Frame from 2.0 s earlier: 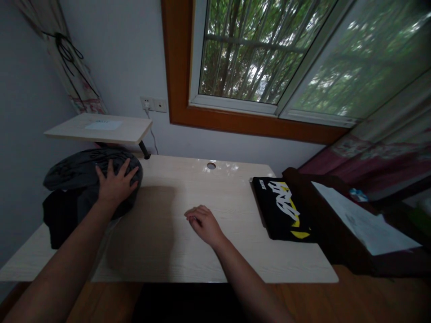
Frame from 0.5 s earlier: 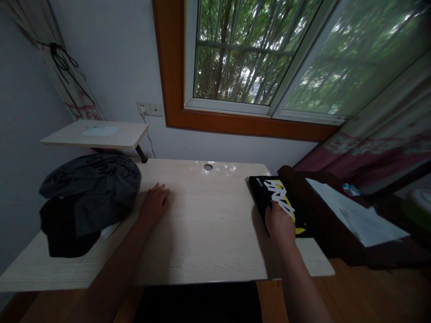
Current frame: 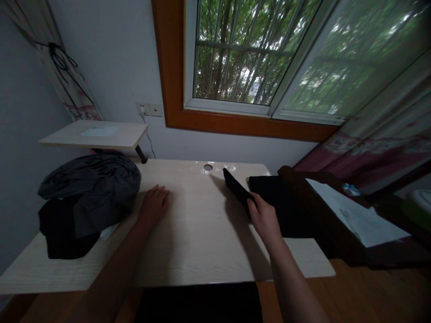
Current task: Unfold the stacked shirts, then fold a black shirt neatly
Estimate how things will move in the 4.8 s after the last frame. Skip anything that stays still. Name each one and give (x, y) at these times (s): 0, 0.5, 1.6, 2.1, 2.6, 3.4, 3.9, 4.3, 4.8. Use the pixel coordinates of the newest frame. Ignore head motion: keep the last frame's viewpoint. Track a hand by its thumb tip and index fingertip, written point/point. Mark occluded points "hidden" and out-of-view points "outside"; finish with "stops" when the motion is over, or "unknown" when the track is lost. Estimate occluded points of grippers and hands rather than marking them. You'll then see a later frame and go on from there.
black shirt with yellow and white print: (240, 191) hidden (200, 201) (210, 198) (210, 199) (205, 205) (192, 203) (180, 203) (179, 204)
left hand: (166, 199)/(169, 193) (164, 198)/(167, 191) (169, 205)/(177, 199) (169, 204)/(177, 198) (182, 212)/(191, 204) (169, 205)/(181, 201) (147, 196)/(148, 188) (120, 194)/(117, 187) (101, 204)/(105, 204)

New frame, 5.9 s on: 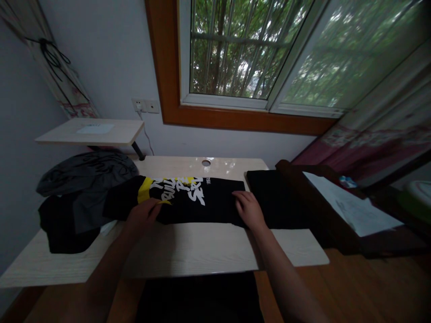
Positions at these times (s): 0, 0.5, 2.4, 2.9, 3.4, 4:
black shirt with yellow and white print: (178, 199) (180, 200) (163, 202) (188, 208) (190, 211) (202, 203)
right hand: (237, 201)/(231, 195) (192, 227)/(185, 216) (219, 211)/(218, 212) (243, 194)/(239, 191) (206, 202)/(204, 200) (223, 185)/(220, 185)

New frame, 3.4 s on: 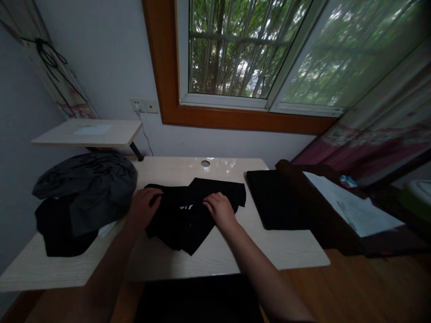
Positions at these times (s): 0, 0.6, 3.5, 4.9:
black shirt with yellow and white print: (189, 213) (201, 205) (94, 172) hidden
left hand: (160, 199)/(162, 195) (171, 208)/(175, 206) (106, 179)/(95, 166) unknown
right hand: (205, 203)/(203, 202) (222, 186)/(219, 186) (218, 209)/(213, 209) (217, 210)/(212, 211)

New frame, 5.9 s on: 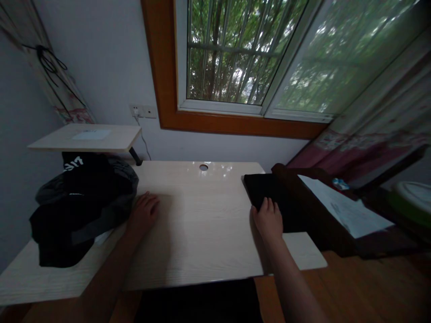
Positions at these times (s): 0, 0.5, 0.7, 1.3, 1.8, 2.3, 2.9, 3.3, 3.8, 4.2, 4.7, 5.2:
black shirt with pink lettering: (276, 199) (276, 200) (275, 200) (213, 196) (200, 202) (198, 202) (185, 200) (185, 202) (204, 200) (204, 199) (206, 199) (192, 208)
left hand: (156, 206)/(160, 202) (156, 208)/(160, 202) (156, 207)/(160, 202) (155, 207)/(159, 202) (155, 206)/(159, 202) (156, 207)/(160, 202) (163, 213)/(168, 205) (163, 217)/(173, 205) (166, 217)/(176, 209) (168, 218)/(178, 213) (163, 214)/(168, 200) (161, 207)/(162, 196)
right hand: (257, 207)/(267, 198) (259, 206)/(262, 207) (257, 206)/(260, 207) (220, 197)/(217, 197) (216, 196)/(217, 187) (212, 206)/(209, 195) (185, 229)/(184, 211) (197, 211)/(194, 210) (248, 204)/(253, 201) (239, 201)/(244, 194) (186, 224)/(180, 222) (196, 215)/(193, 206)

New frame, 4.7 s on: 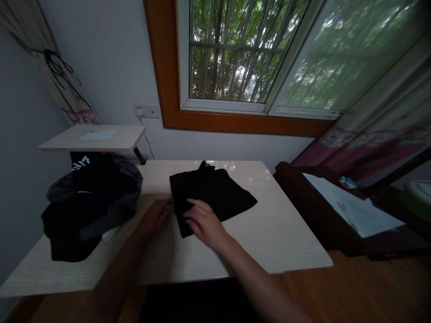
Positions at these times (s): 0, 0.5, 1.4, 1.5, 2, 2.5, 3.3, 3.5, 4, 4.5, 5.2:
black shirt with pink lettering: (209, 196) (196, 205) (196, 207) (197, 207) (200, 210) (201, 212) (208, 209) (202, 208) (193, 194) (199, 201) (203, 205)
left hand: (167, 212)/(171, 198) (165, 205)/(166, 194) (139, 198)/(139, 192) (142, 199)/(142, 193) (152, 207)/(156, 200) (155, 215)/(160, 209) (189, 191)/(190, 187) (180, 178)/(180, 179) (138, 168)/(136, 169) (161, 196)/(166, 188) (195, 202)/(194, 205)
right hand: (190, 222)/(184, 219) (200, 213)/(196, 204) (254, 198)/(252, 198) (259, 197)/(258, 197) (215, 191)/(209, 182) (211, 199)/(208, 194) (226, 218)/(223, 214) (229, 213)/(229, 211) (265, 199)/(269, 198) (261, 216)/(253, 212) (258, 218)/(247, 210)

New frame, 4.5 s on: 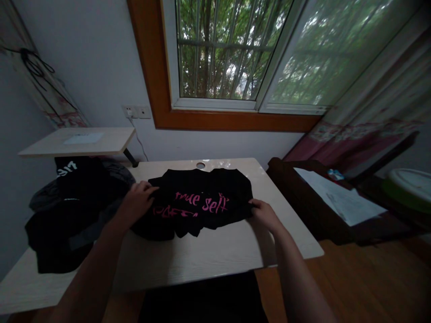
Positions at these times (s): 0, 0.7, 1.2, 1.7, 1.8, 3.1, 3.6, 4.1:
black shirt with pink lettering: (193, 201) (197, 205) (195, 212) (191, 202) (184, 204) hidden hidden (59, 205)
left hand: (153, 198)/(159, 190) (189, 203)/(188, 205) (188, 185)/(193, 182) (181, 219)/(164, 176) (178, 233)/(157, 190) unknown
right hand: (254, 212)/(247, 209) (251, 214)/(241, 207) (191, 226)/(198, 184) (198, 190)/(192, 184) (193, 189)/(194, 181) (198, 209)/(193, 207) (198, 211)/(193, 212) (196, 216)/(190, 216)

